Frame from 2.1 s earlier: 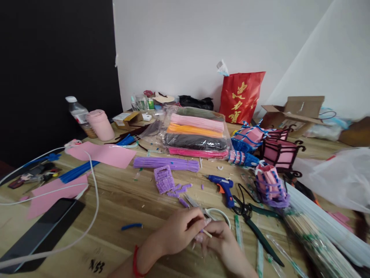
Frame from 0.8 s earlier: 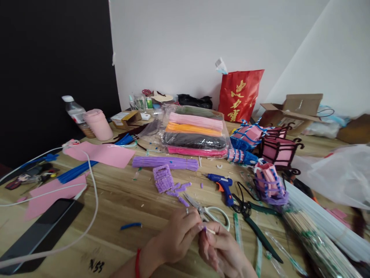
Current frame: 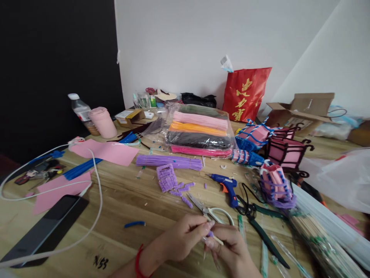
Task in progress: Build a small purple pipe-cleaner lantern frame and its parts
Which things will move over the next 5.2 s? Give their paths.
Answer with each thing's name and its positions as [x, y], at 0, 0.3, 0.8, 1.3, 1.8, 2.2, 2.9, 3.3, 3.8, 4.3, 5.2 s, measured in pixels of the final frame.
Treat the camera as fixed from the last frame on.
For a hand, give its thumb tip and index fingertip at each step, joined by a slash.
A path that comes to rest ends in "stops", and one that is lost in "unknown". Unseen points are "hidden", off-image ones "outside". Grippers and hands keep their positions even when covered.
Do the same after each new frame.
short wooden stick with purple wrapping: [214, 237] [214, 233] [209, 225] [208, 222] [202, 221] [205, 219] [201, 217] [203, 217] [202, 225] [205, 223] [206, 217]
left hand: [212, 225]/[201, 240] [211, 224]/[197, 238] [204, 225]/[199, 235] [206, 223]/[198, 231] [200, 209]/[196, 224] [195, 201]/[192, 218] [202, 206]/[206, 217] [205, 214]/[208, 223] [206, 225]/[208, 227] [205, 222]/[209, 226] [201, 214]/[203, 219]
right hand: [208, 241]/[208, 252] [205, 237]/[208, 246] [205, 229]/[203, 233] [204, 228]/[205, 239] [204, 227]/[200, 234] [205, 222]/[202, 235] [202, 226]/[197, 228] [204, 225]/[196, 223] [198, 233]/[194, 235] [197, 229]/[196, 231] [203, 219]/[202, 226]

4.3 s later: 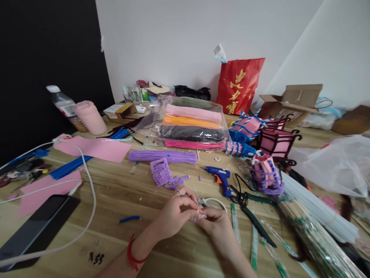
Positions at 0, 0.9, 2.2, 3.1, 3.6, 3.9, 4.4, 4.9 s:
short wooden stick with purple wrapping: [199, 214] [200, 208] [197, 203] [183, 184] [182, 187] [185, 189] [185, 188] [179, 181]
long purple pipe cleaner: hidden hidden hidden hidden hidden hidden [213, 91] [183, 114]
bundle of purple pipe cleaners: [163, 157] [163, 157] [163, 157] [163, 157] [158, 156] [161, 155] [165, 145] [168, 157]
left hand: [199, 213]/[202, 217] [195, 206]/[197, 210] [198, 203]/[203, 203] [182, 185]/[182, 189] [185, 189]/[185, 189] [186, 191]/[187, 191] [183, 187]/[189, 185] [179, 179]/[181, 180]
right hand: [191, 220]/[191, 221] [197, 210]/[196, 217] [197, 209]/[192, 218] [195, 173]/[192, 174] [172, 160]/[173, 155] [174, 150]/[174, 149] [194, 112]/[196, 109] [187, 134]/[186, 140]

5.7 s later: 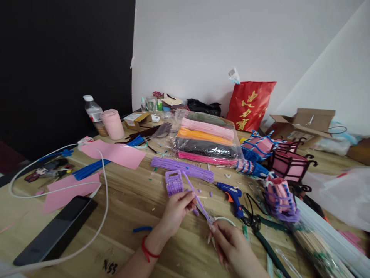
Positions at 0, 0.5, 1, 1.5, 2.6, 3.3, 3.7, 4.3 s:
short wooden stick with purple wrapping: [195, 205] [202, 210] [200, 210] [197, 208] [196, 211] stops
long purple pipe cleaner: [205, 212] [214, 214] [215, 217] [208, 221] [204, 213] [207, 214] stops
left hand: [197, 195]/[197, 198] [205, 206]/[206, 205] [199, 200]/[200, 197] [198, 197]/[200, 195] [198, 200]/[203, 203] [203, 204]/[205, 210] [201, 206]/[205, 204] [203, 209]/[205, 208]
right hand: [210, 226]/[212, 244] [214, 214]/[209, 218] [216, 215]/[211, 219] [208, 222]/[205, 225] [204, 214]/[193, 211] [206, 213]/[205, 224] [208, 214]/[208, 228] [210, 215]/[209, 228]

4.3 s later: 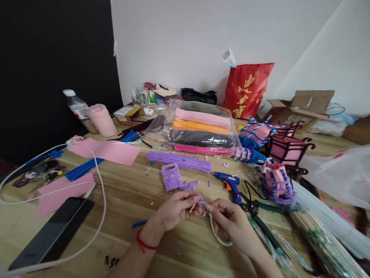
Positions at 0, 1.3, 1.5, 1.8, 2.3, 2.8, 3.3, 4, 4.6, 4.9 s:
short wooden stick with purple wrapping: [194, 205] [204, 211] [200, 206] [199, 200] [198, 197] [199, 199] [202, 201] [199, 198] stops
long purple pipe cleaner: [207, 206] [209, 209] [209, 207] [209, 206] [208, 206] [209, 208] [214, 212] [205, 209] [202, 210] [201, 212]
left hand: [200, 201]/[202, 200] [209, 212]/[208, 218] [208, 211]/[205, 205] [205, 203]/[203, 200] [202, 199]/[201, 202] [204, 202]/[197, 205] [204, 205]/[202, 212] [200, 193]/[196, 205] [200, 195]/[200, 204] [201, 197]/[203, 204]
right hand: [207, 206]/[206, 218] [209, 204]/[209, 211] [209, 204]/[209, 212] [209, 203]/[208, 210] [209, 206]/[210, 217] [210, 207]/[212, 220] [213, 209]/[215, 223] [207, 211]/[206, 221] [204, 214]/[204, 225] [203, 217]/[203, 228]

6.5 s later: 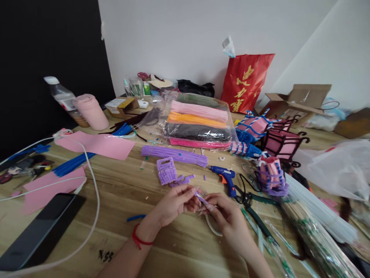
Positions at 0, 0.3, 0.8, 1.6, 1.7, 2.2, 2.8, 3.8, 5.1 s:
short wooden stick with purple wrapping: [197, 195] [199, 195] [198, 197] [199, 194] [199, 193] [201, 193] [199, 191] [203, 196] [204, 205]
long purple pipe cleaner: [205, 203] [206, 201] [202, 198] [223, 254] [222, 251] [227, 253] [222, 250] [207, 248] [206, 247]
left hand: [197, 192]/[199, 194] [198, 192]/[198, 192] [196, 191]/[197, 197] [196, 190]/[199, 189] [196, 190]/[200, 189] [198, 190]/[199, 196] [194, 185]/[193, 197] [195, 193]/[200, 200] [200, 195]/[200, 207]
right hand: [209, 205]/[205, 213] [209, 204]/[204, 207] [207, 197]/[205, 202] [205, 197]/[201, 198] [206, 197]/[202, 199] [204, 199]/[200, 195] [206, 197]/[203, 206] [203, 199]/[201, 216] [208, 209]/[207, 213]

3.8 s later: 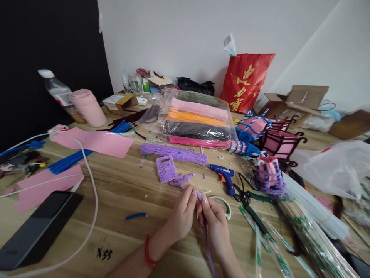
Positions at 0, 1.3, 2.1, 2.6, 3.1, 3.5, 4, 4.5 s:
short wooden stick with purple wrapping: [203, 194] [204, 203] [211, 208] [206, 201] [202, 197] [206, 203] stops
long purple pipe cleaner: [208, 246] [206, 245] [225, 247] [243, 235] [247, 238] [243, 234] [242, 232] [239, 232]
left hand: [196, 192]/[200, 199] [201, 193]/[200, 206] [207, 201]/[202, 213] [202, 200]/[199, 212] [199, 195]/[198, 205] [202, 202]/[205, 206] [201, 201]/[200, 211] [202, 202]/[201, 214]
right hand: [203, 198]/[201, 214] [209, 207]/[207, 211] [208, 199]/[212, 209] [204, 197]/[206, 202] [206, 201]/[204, 204] [206, 206]/[209, 218] stops

